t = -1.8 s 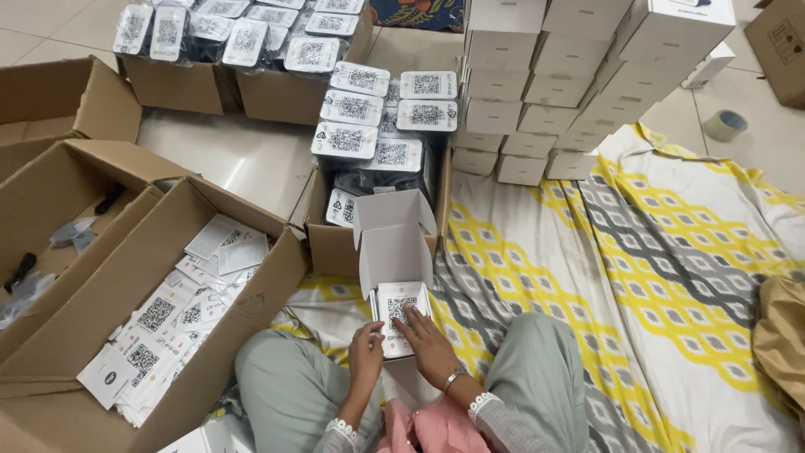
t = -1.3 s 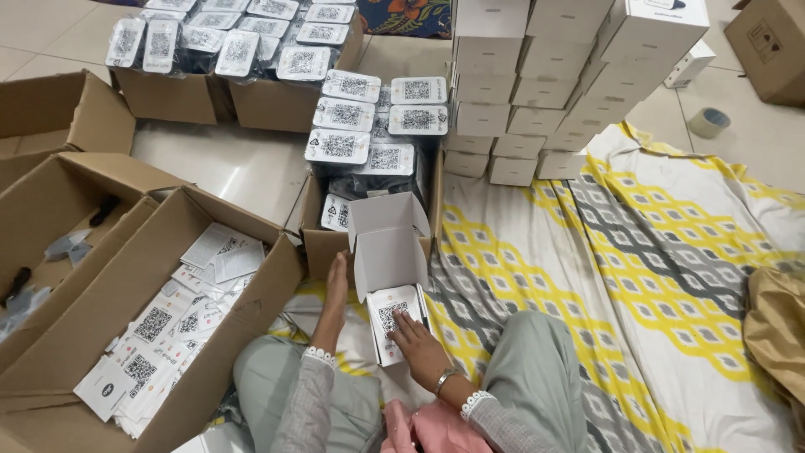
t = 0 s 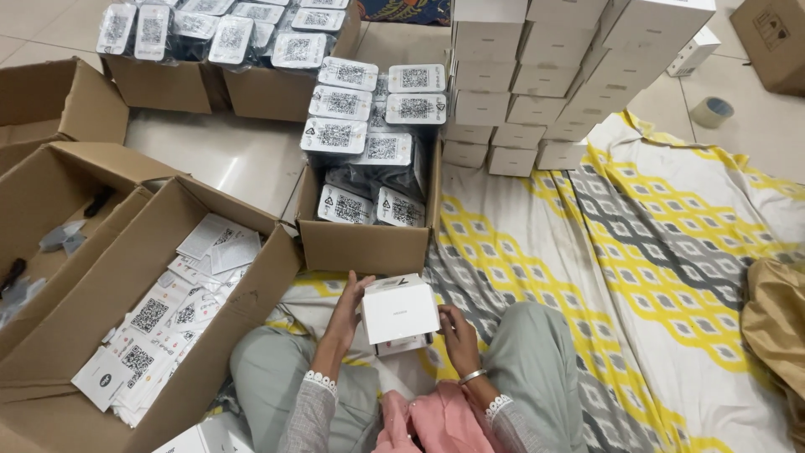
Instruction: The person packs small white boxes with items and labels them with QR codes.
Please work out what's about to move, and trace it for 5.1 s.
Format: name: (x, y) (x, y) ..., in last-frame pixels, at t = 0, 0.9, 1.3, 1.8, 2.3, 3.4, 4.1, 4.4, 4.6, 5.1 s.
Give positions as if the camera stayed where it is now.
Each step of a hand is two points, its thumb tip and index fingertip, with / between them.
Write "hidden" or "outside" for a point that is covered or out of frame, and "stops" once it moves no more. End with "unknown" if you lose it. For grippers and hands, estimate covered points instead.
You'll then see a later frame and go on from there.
white product box with QR code print: (400, 313) (401, 338) (404, 307) (400, 287) (399, 303) outside outside outside stops
left hand: (347, 275)/(371, 276) (376, 326)/(374, 318) (369, 274)/(372, 273) (388, 276)/(377, 252) (394, 308)/(370, 289) (660, 2)/outside outside outside outside outside
right hand: (442, 316)/(439, 308) (422, 318)/(429, 312) (429, 270)/(412, 273) (409, 274)/(418, 248) (412, 296)/(421, 269) outside outside outside outside (676, 2)/outside

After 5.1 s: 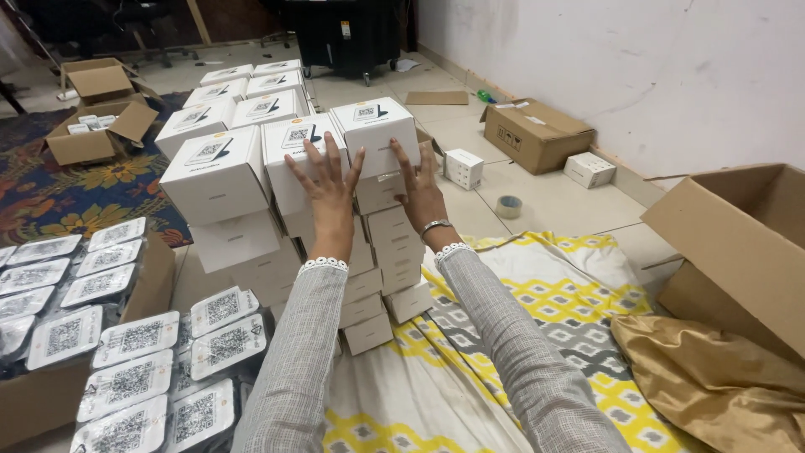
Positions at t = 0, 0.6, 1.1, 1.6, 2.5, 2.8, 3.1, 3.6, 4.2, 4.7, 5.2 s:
white product box with QR code print: hidden hidden hidden hidden outside outside (734, 448) outside outside outside outside
left hand: (334, 210)/(363, 145) (325, 217)/(363, 153) (333, 230)/(360, 162) (348, 236)/(381, 169) outside outside/(741, 416) (573, 397)/(541, 377) outside outside outside outside
right hand: (399, 198)/(396, 142) (399, 214)/(394, 153) (403, 223)/(394, 158) (403, 230)/(416, 160) outside outside outside outside outside outside outside

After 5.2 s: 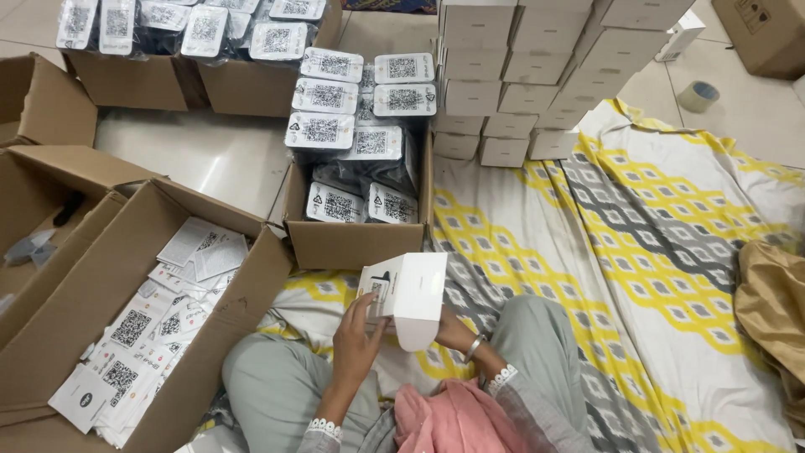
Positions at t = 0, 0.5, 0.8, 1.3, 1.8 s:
white product box with QR code print: (402, 297) (385, 303) (379, 304) (387, 308) (388, 312)
left hand: (384, 325)/(373, 293) (379, 325)/(336, 298) (324, 286)/(315, 283) (331, 258)/(288, 254) (252, 239)/(176, 214)
right hand: (413, 328)/(404, 310) (365, 326)/(363, 305) (391, 333)/(390, 325) (390, 348)/(382, 332) (604, 226)/(612, 193)

